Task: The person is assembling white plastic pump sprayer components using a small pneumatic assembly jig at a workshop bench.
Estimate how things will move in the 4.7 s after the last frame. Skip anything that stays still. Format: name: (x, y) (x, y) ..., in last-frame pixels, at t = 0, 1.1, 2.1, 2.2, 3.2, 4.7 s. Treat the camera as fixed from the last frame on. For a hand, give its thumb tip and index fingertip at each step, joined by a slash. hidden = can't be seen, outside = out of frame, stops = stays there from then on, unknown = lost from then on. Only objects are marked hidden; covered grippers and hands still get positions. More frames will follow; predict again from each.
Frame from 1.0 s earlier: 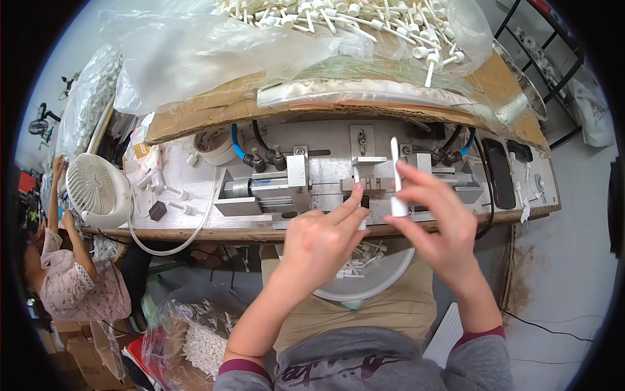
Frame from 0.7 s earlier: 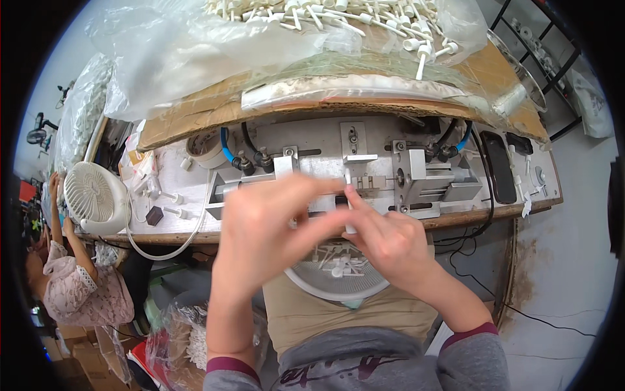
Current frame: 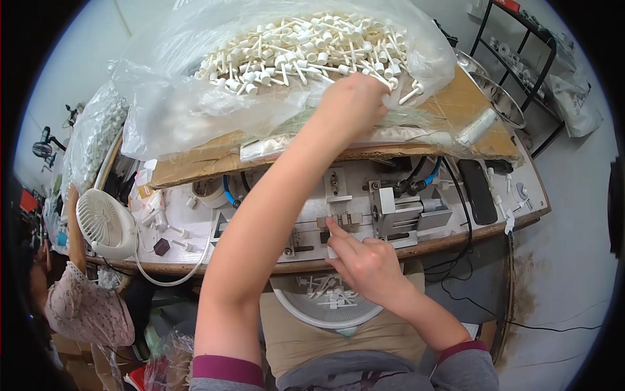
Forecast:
white plastic long-nozzle sprayer head: (387, 88) (288, 226) (323, 262) (319, 264) (334, 233) hidden
white plastic long-nozzle sprayer head: hidden hidden hidden hidden (351, 100) (352, 234)
handful of white sprayer heads: hidden hidden (266, 63) (262, 68) (320, 99) (318, 104)
left hand: (386, 109)/(384, 93) (306, 265)/(292, 235) (318, 294)/(319, 274) (316, 295)/(318, 276) (337, 260)/(338, 244) (297, 255)/(287, 233)
right hand: (335, 262)/(339, 247) (340, 270)/(336, 252) (235, 90)/(243, 70) (232, 95)/(239, 74) (354, 112)/(348, 91) (348, 266)/(349, 244)

